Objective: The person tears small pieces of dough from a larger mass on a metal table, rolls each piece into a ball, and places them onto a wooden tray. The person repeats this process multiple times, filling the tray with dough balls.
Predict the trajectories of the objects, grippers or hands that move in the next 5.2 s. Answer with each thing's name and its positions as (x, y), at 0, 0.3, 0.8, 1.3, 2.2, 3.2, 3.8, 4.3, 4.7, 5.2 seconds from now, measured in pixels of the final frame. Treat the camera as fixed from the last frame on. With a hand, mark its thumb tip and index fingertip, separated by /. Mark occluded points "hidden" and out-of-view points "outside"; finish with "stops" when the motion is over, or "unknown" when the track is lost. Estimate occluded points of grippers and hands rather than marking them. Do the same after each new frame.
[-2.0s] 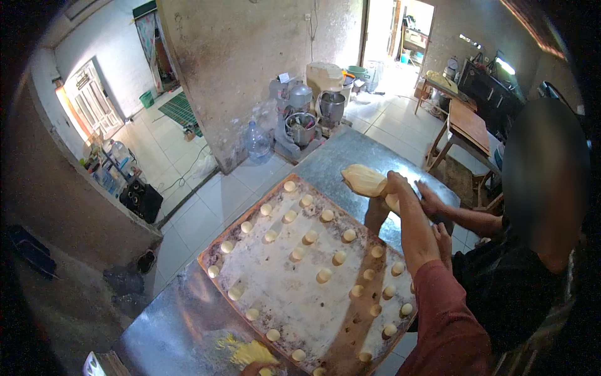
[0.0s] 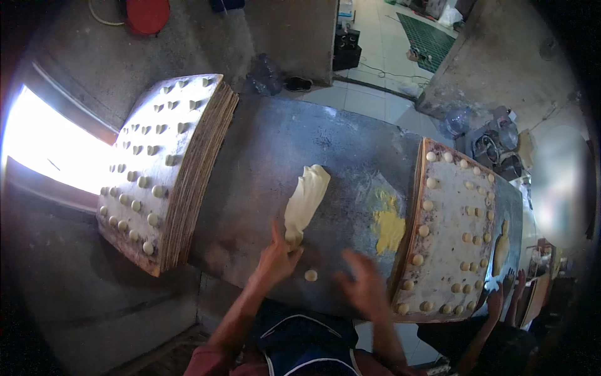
small dough ball: (311, 275) (310, 253) (285, 239) (260, 224) (275, 237) (333, 261) (336, 271) (315, 282) (336, 290) (223, 188)
small dough ball: hidden (258, 258) hidden hidden (252, 285) (257, 237) (236, 234) (250, 254) (233, 246) (219, 247)
left hand: (304, 245)/(275, 220) (262, 261)/(260, 252) (308, 236)/(312, 245) (285, 261)/(285, 261) (258, 284)/(259, 285) (268, 246)/(261, 244) (255, 241)/(249, 238) (253, 238)/(247, 232) (243, 242)/(241, 238) (216, 260)/(220, 251)
right hand: (365, 265)/(374, 243) (303, 260)/(308, 254) (269, 302)/(271, 302) (259, 222)/(259, 221) (277, 245)/(277, 242) (314, 268)/(319, 267) (314, 269)/(319, 268) (317, 269)/(323, 266) (320, 274)/(325, 274) (342, 287)/(349, 282)

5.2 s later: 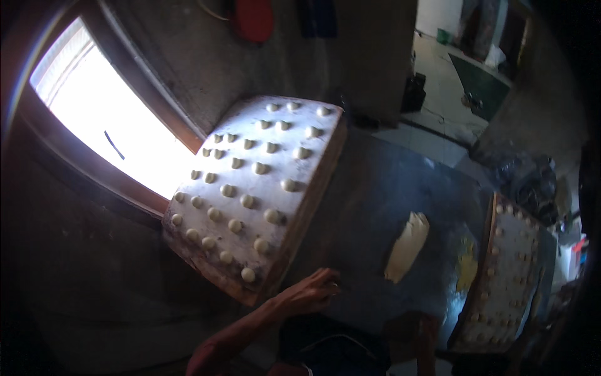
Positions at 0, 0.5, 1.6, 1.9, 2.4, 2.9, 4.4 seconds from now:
small dough ball: (355, 250) (222, 87) hidden hidden hidden hidden hidden
small dough ball: (331, 283) (241, 112) hidden hidden hidden hidden hidden
small dough ball: hidden hidden hidden hidden (386, 299) (382, 302) (412, 328)
small dough ball: hidden hidden hidden hidden hidden (345, 289) (351, 303)
left hand: (324, 295)/(332, 287) (250, 119)/(233, 99) (386, 278)/(393, 266) (382, 296)/(380, 289) (391, 290)/(394, 290) (355, 308)/(358, 302) (362, 289)/(358, 284)
right hand: (418, 323)/(425, 319) (263, 103)/(271, 67) (391, 294)/(380, 295) (383, 282)/(377, 284) (383, 301)/(380, 294) (374, 302)/(376, 295) (411, 315)/(416, 314)

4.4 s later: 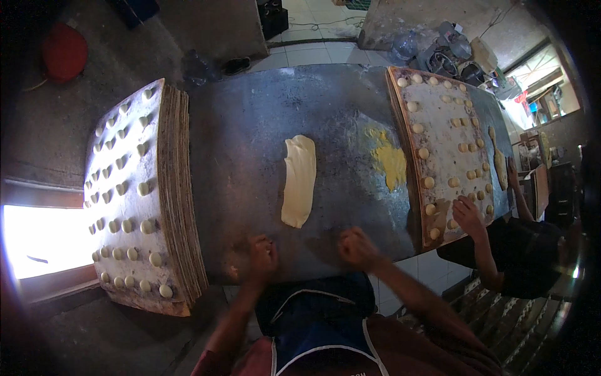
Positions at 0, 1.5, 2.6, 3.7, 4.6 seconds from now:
floured wooden tray of dough balls: (125, 196) (125, 196) (168, 209) (184, 204) (270, 338)
small dough ball: hidden (62, 170) (62, 170) (85, 180) outside
small dough ball: hidden (62, 187) (62, 187) (88, 200) outside
small dough ball: (348, 244) (283, 190) (98, 141) (111, 137) (351, 329)
small dough ball: (266, 250) (89, 200) (101, 161) (116, 156) (325, 318)
left hand: (268, 230)/(260, 229) (105, 204)/(86, 191) (117, 283)/(119, 281) (136, 284)/(144, 276) (178, 272)/(183, 270)
right hand: (337, 231)/(343, 228) (288, 201)/(282, 177) (256, 279)/(261, 262) (291, 293)/(286, 271) outside

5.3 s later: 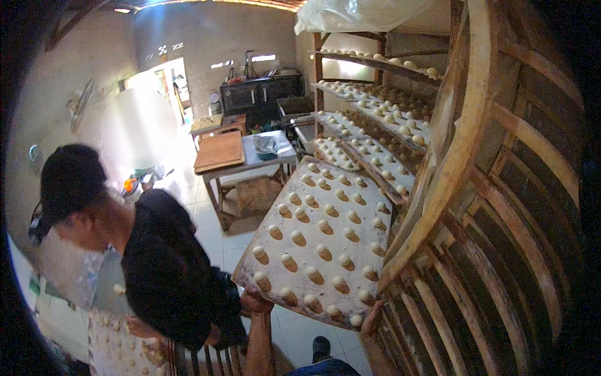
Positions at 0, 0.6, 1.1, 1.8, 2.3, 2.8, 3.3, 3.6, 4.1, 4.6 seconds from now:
floured wooden tray of dough balls: (319, 237) (354, 205) (358, 197) (361, 197) (369, 191) (369, 191) hidden hidden hidden hidden
left hand: (251, 288)/(255, 280) (310, 198)/(318, 194) (326, 201)/(329, 201) (337, 193)/(336, 195) (333, 189)/(332, 189) (349, 264)/(345, 258) (302, 296)/(298, 297) (299, 374)/(294, 358) outside outside
right hand: (376, 301)/(368, 299) (368, 256)/(373, 260) (369, 243)/(374, 246) (373, 233)/(376, 234) (366, 235)/(354, 237) (339, 257)/(326, 271) (318, 275)/(309, 295) (302, 371)/(278, 364) (178, 338)/(165, 317) outside

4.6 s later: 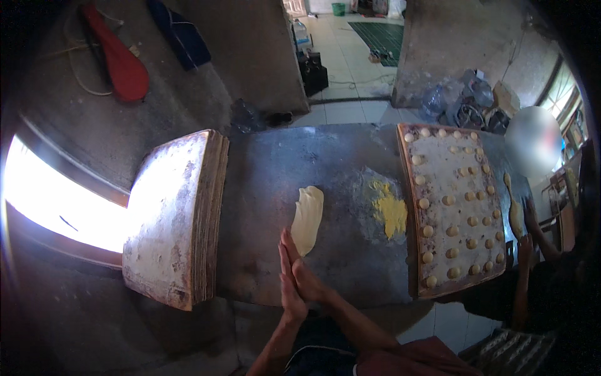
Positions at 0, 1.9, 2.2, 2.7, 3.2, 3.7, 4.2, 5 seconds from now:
large strip of dough: (307, 219) (312, 226) (305, 232) stops
small dough ball: hidden hidden (267, 290) (268, 265) (284, 279) (257, 265) (228, 292) (175, 290)
small dough ball: hidden (280, 265) (341, 297) (362, 268) (342, 286) (376, 266) (355, 287) (176, 260)
left hand: (273, 261)/(283, 234) (314, 295)/(317, 292) (276, 289)/(277, 284) (279, 268)/(272, 266) (279, 262)/(271, 261) (270, 268)/(264, 264) (230, 297)/(221, 284) (301, 268)/(297, 251)
right hand: (296, 277)/(289, 240) (272, 269)/(271, 264) (321, 286)/(324, 277) (342, 274)/(348, 271) (339, 276)/(345, 271) (354, 271)/(360, 269) (343, 285)/(343, 277) (318, 283)/(325, 280)

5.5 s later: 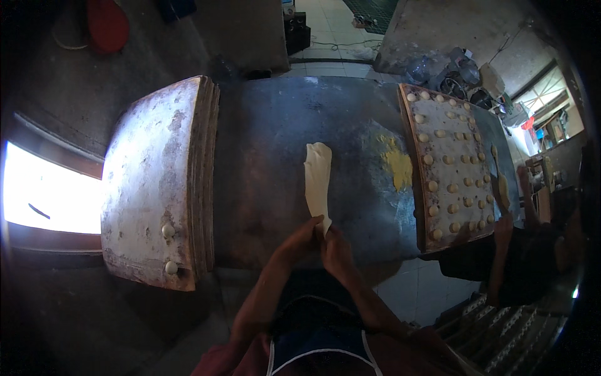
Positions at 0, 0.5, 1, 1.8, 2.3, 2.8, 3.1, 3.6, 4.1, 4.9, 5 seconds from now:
small dough ball: hidden hidden (252, 214) (272, 215) (267, 235) (275, 229) (265, 222) (260, 239) (143, 270) (148, 263) (148, 263)
small dough ball: hidden (287, 214) (364, 230) (343, 215) (363, 242) (348, 221) (353, 220) (378, 246) (177, 230) (145, 235) (145, 235)
left hand: (315, 222)/(323, 228) (316, 249)/(314, 245) (261, 221)/(256, 211) (276, 214)/(269, 213) (278, 221)/(271, 217) (272, 227)/(266, 223) (265, 225)/(260, 224) (265, 246)/(264, 232) (154, 277)/(130, 271) (306, 232)/(312, 236) (312, 225)/(322, 232)
right hand: (318, 236)/(322, 236) (282, 219)/(281, 215) (347, 232)/(355, 221) (342, 221)/(349, 218) (344, 228)/(353, 220) (350, 226)/(357, 223) (353, 226)/(360, 223) (365, 243)/(370, 240) (184, 246)/(169, 212) (320, 230)/(325, 209) (318, 236)/(323, 221)

